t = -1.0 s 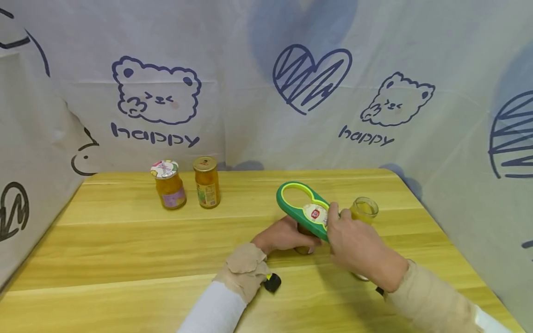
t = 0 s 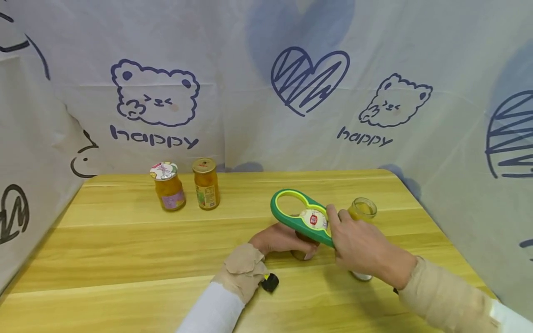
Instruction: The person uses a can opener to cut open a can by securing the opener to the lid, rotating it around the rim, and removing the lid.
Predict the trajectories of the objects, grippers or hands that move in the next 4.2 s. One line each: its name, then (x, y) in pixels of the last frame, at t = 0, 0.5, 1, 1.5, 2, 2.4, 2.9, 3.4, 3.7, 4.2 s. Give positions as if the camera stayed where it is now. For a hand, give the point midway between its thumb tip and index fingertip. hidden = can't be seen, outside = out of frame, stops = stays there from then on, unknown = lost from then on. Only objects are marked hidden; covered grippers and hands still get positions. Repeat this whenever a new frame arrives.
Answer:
green and yellow jar opener: (310, 218) (310, 224) (310, 229) (311, 233) (312, 238) (312, 241) (313, 241) (317, 234) (321, 228) (340, 225)
glass jar of dark brown fruit: (304, 242) (303, 248) (304, 252) (305, 256) (306, 261) (307, 263) (307, 264) (309, 260) (310, 252) (312, 241)
white lid with red logo: (314, 219) (313, 226) (313, 230) (314, 234) (315, 238) (315, 240) (316, 239) (320, 233) (324, 228) (336, 234)
left hand: (313, 245) (314, 250) (316, 251) (313, 259) (315, 262) (314, 264) (318, 260) (318, 259) (319, 256) (322, 244)
right hand: (329, 225) (328, 226) (329, 227) (330, 229) (330, 231) (331, 232) (331, 230) (335, 225) (335, 228) (333, 255)

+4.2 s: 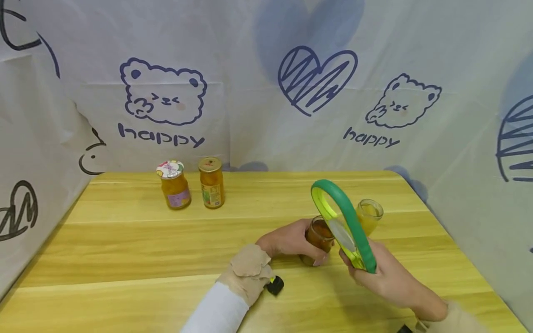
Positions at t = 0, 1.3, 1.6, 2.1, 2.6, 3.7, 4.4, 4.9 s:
green and yellow jar opener: (346, 227) (368, 249) (362, 254) (364, 255) (366, 253) (376, 252) (380, 255) (382, 253)
glass jar of dark brown fruit: (317, 241) (322, 224) (321, 222) (321, 222) (329, 222) stops
white lid with red logo: (341, 235) (367, 243) (361, 248) (362, 247) (364, 245) (371, 247) (374, 251) (374, 253)
left hand: (327, 245) (329, 220) (329, 219) (323, 211) (312, 191) (370, 241) (370, 242) (372, 246)
right hand: (338, 256) (347, 265) (343, 271) (345, 271) (347, 270) (354, 274) (353, 279) (356, 280)

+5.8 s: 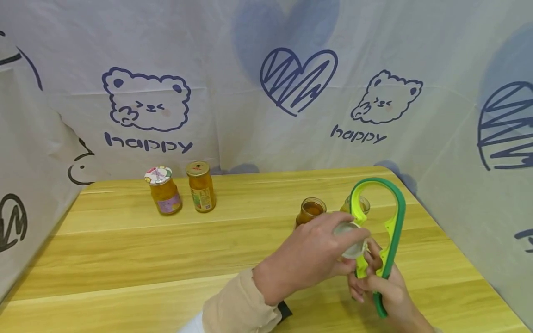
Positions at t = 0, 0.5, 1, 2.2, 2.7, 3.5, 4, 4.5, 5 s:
green and yellow jar opener: (379, 240) (391, 236) (399, 232) (394, 233) (393, 234) (388, 235) (385, 236) (366, 235) (346, 219)
white lid with red logo: (351, 240) (342, 249) (338, 269) (331, 267) (330, 267) (321, 263) stops
left hand: (355, 245) (346, 252) (337, 269) (327, 267) (331, 263) (303, 218) (259, 176) (233, 168) (217, 165)
right hand: (348, 251) (357, 248) (363, 246) (359, 246) (358, 246) (352, 245) (353, 244) (346, 251) (337, 231)

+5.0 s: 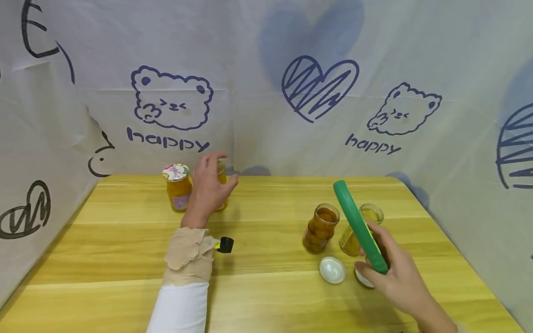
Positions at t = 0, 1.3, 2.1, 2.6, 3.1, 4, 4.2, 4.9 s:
green and yellow jar opener: (361, 228) (335, 211) (329, 209) (322, 208) (307, 208) (286, 211) stops
tall jar of orange fruit with green label: (221, 187) (218, 188) (237, 198) (258, 210) (274, 222) (283, 237) stops
gold lid with white underside: (220, 166) (217, 169) (236, 178) (259, 190) (275, 201) (288, 210) stops
left hand: (232, 166) (224, 177) (245, 189) (267, 203) (284, 217) (293, 230) stops
right hand: (350, 239) (341, 222) (337, 218) (332, 217) (316, 219) (299, 219) (299, 220) (305, 224)

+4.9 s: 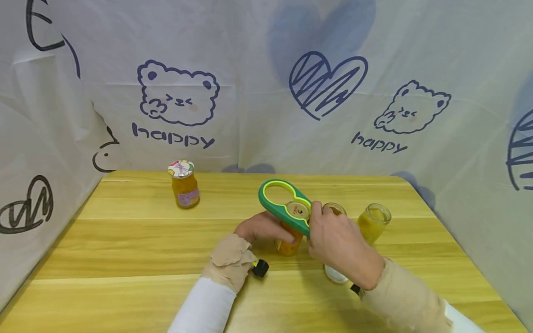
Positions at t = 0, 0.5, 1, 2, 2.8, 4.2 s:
green and yellow jar opener: (295, 210) (294, 212) (292, 214) (292, 216) (309, 201) (349, 234)
tall jar of orange fruit with green label: (291, 236) (291, 236) (290, 237) (289, 241) (294, 231) (303, 218)
gold lid with white underside: (297, 210) (297, 212) (296, 214) (295, 216) (314, 201) (349, 229)
left hand: (298, 231) (299, 231) (299, 235) (297, 239) (301, 229) (286, 178)
right hand: (311, 222) (313, 218) (307, 222) (304, 219) (327, 213) (331, 253)

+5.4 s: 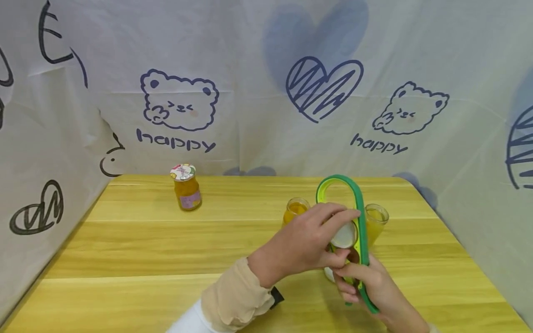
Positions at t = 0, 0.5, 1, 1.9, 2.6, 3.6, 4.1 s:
green and yellow jar opener: (350, 236) (368, 227) (378, 209) (363, 191) (347, 193) (326, 191) (325, 192)
gold lid with white underside: (343, 234) (318, 231) (316, 260) (309, 269) (303, 266) stops
left hand: (345, 228) (326, 233) (316, 263) (309, 272) (309, 246) (197, 159) (192, 169)
right hand: (332, 261) (342, 240) (349, 223) (332, 208) (323, 208) (314, 218) (313, 221)

